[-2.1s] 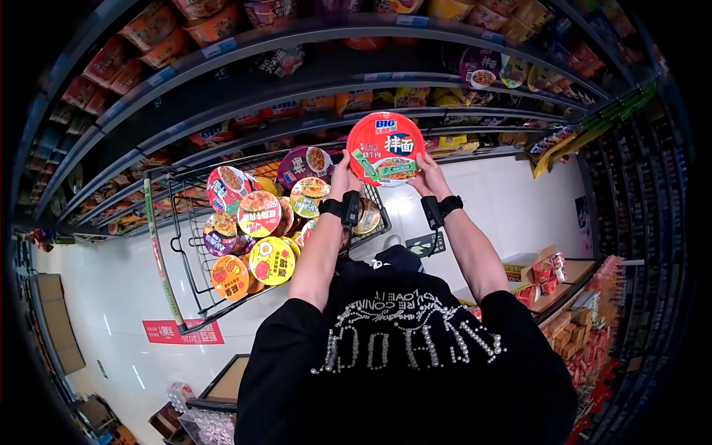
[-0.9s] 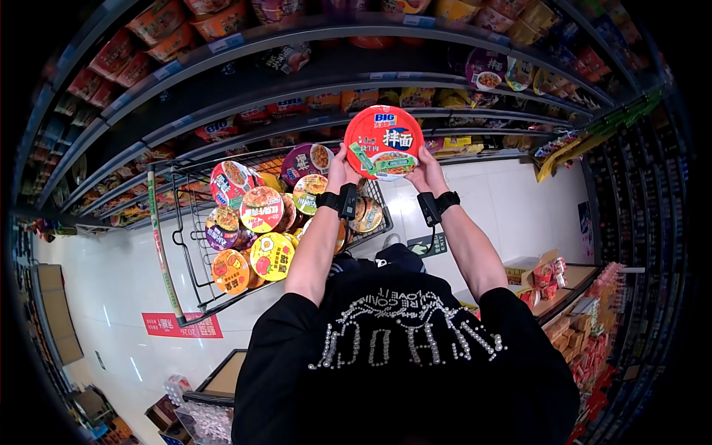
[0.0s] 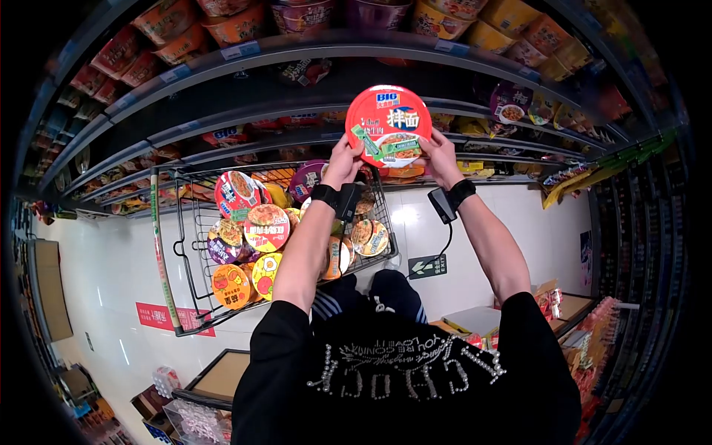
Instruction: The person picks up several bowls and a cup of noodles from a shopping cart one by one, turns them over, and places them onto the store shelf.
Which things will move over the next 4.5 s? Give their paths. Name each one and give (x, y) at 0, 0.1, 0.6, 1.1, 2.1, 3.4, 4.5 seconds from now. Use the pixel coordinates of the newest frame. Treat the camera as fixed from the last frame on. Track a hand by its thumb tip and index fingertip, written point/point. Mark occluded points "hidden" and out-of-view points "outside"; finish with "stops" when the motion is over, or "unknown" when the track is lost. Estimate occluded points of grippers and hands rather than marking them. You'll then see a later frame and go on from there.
red BIG noodle bowl: (388, 126) (379, 99) (359, 70) stops
purple BIG noodle bowl: (309, 178) (309, 178) (309, 178) (309, 178) (312, 177) (448, 242) (471, 249)
left hand: (362, 137)/(361, 126) (354, 111)/(352, 103) (335, 69)/(331, 63) (332, 108)/(329, 103) (308, 194)/(301, 187) (399, 238)/(416, 224) (431, 240)/(443, 230)
right hand: (421, 135)/(420, 123) (413, 109)/(414, 97) (391, 67)/(390, 60) (392, 106)/(395, 91) (328, 189)/(328, 167) (466, 226)/(446, 219) (490, 242)/(474, 234)

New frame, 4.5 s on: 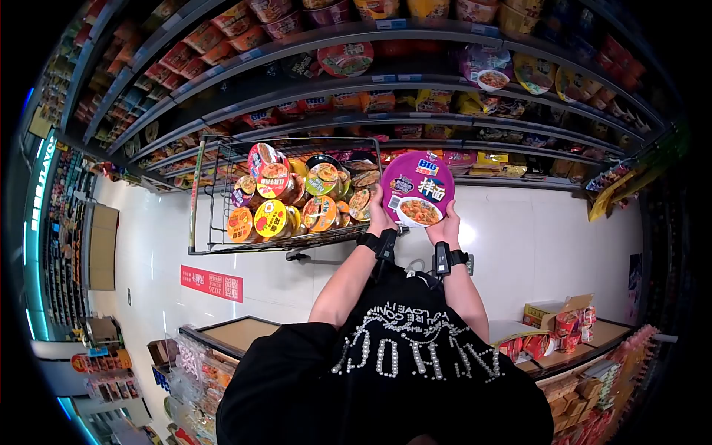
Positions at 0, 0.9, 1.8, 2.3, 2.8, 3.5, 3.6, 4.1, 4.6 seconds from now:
purple BIG noodle bowl: (416, 189) (424, 114) (427, 59) (431, 60) (425, 61) stops
left hand: (376, 180)/(395, 175) (403, 111)/(403, 109) (403, 53)/(403, 46) (407, 49)/(404, 44) (407, 57)/(399, 57) (369, 174)/(371, 170) (357, 196)/(358, 194) (309, 196)/(312, 192) (236, 164)/(239, 161)
right hand: (454, 195)/(437, 186) (457, 114)/(450, 114) (441, 68)/(446, 67) (441, 68)/(447, 66) (436, 78)/(442, 69) (423, 200)/(418, 197) (415, 204)/(410, 201) (356, 188)/(354, 187) (276, 149)/(278, 149)

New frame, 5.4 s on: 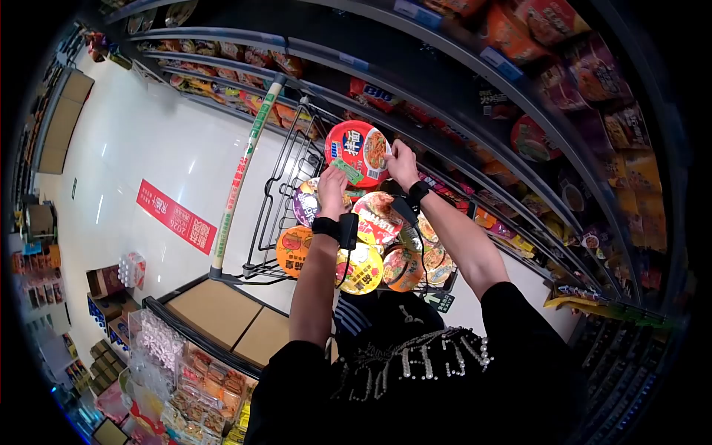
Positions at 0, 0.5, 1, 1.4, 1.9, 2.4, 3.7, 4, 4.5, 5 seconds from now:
red BIG noodle bowl: (357, 154) (461, 210) (517, 278) (531, 288) (527, 291) (525, 263) (576, 203) stops
left hand: (338, 169)/(333, 162) (459, 221)/(450, 204) (518, 276)/(517, 267) (526, 286)/(534, 280) (522, 289)/(529, 282) (521, 261)/(518, 252) (574, 185)/(575, 178) (578, 201)/(576, 188) (572, 211)/(568, 199) (450, 213)/(450, 206)
right hand: (387, 152)/(395, 155) (481, 232)/(482, 237) (542, 293)/(534, 280) (549, 303)/(547, 288) (544, 302)/(542, 289) (542, 278)/(537, 268) (586, 217)/(581, 215) (584, 219)/(576, 216) (574, 224)/(566, 222) (493, 224)/(487, 221)

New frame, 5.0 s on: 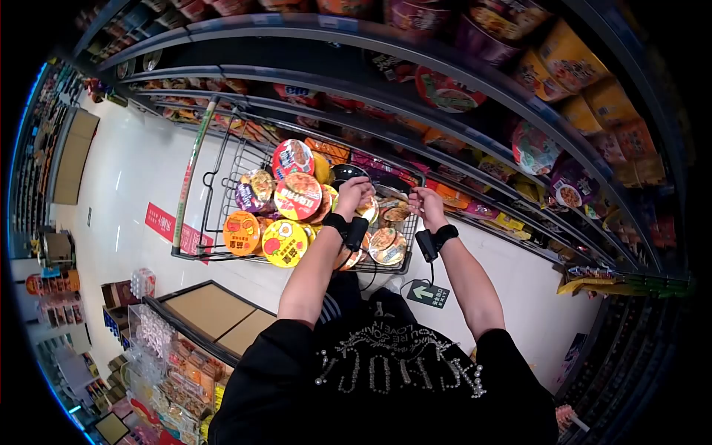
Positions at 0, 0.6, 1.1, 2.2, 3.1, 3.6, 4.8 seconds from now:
red BIG noodle bowl: (293, 159) (293, 159) (287, 162) (433, 225) (410, 263) (417, 260) (426, 261)
left hand: (365, 181)/(368, 175) (275, 146)/(280, 142) (280, 151)/(281, 151) (408, 223)/(411, 212) (369, 278)/(384, 271) (380, 275)/(392, 269) (392, 270)/(391, 255)
right hand: (421, 187)/(415, 185) (308, 150)/(311, 148) (296, 158)/(306, 146) (448, 258)/(447, 236) (451, 279)/(436, 260) unknown

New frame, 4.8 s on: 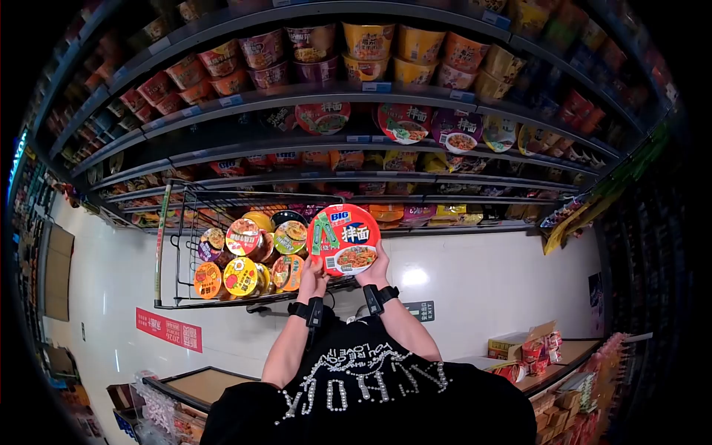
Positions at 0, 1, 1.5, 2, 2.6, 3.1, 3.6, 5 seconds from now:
red BIG noodle bowl: (344, 239) (326, 159) (330, 122) (340, 124) (346, 133) (336, 118) (331, 123) (328, 121)
left hand: (318, 256)/(316, 247) (309, 167)/(310, 162) (313, 129)/(312, 124) (318, 123)/(317, 121) (328, 124)/(327, 120) (310, 125)/(308, 128) (309, 135)/(308, 134) (234, 251)/(239, 245)
right hand: (380, 235)/(363, 228) (346, 168)/(349, 161) (352, 129)/(358, 125) (355, 141)/(356, 140) (357, 146)/(352, 151) (358, 123)/(365, 117) (352, 128)/(361, 126) (315, 261)/(314, 258)

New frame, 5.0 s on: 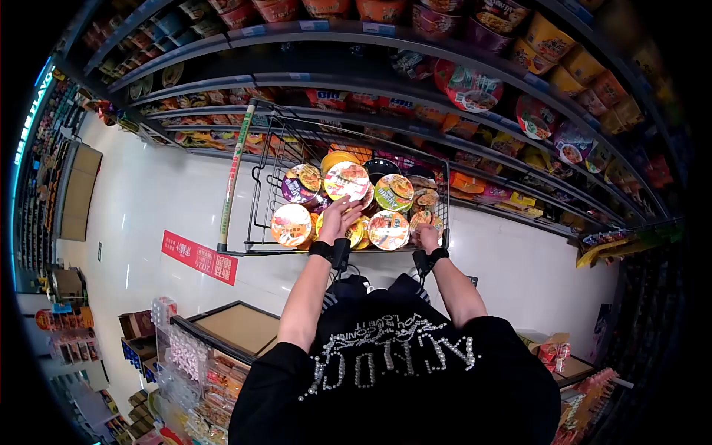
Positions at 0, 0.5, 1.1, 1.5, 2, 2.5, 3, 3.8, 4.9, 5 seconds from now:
black noodle bowl: (380, 169) (380, 169) (380, 169) (368, 164) (358, 129) (348, 153) (338, 148) (338, 142) (361, 64) (362, 65)
left hand: (344, 201)/(348, 194) (301, 155)/(305, 152) (309, 142)/(311, 142) (307, 140)/(310, 138) (318, 124)/(324, 126) (301, 138)/(323, 138) (288, 137)/(307, 134) (290, 132)/(309, 128) (333, 60)/(333, 58) (334, 60)/(332, 59)
right hand: (418, 225)/(416, 221) (407, 159)/(405, 156) (374, 148)/(370, 156) (373, 142)/(367, 148) (368, 125)/(362, 133) (360, 158)/(361, 146) (363, 147)/(349, 143) (358, 139)/(349, 137) (377, 57)/(383, 52) (378, 57)/(384, 52)

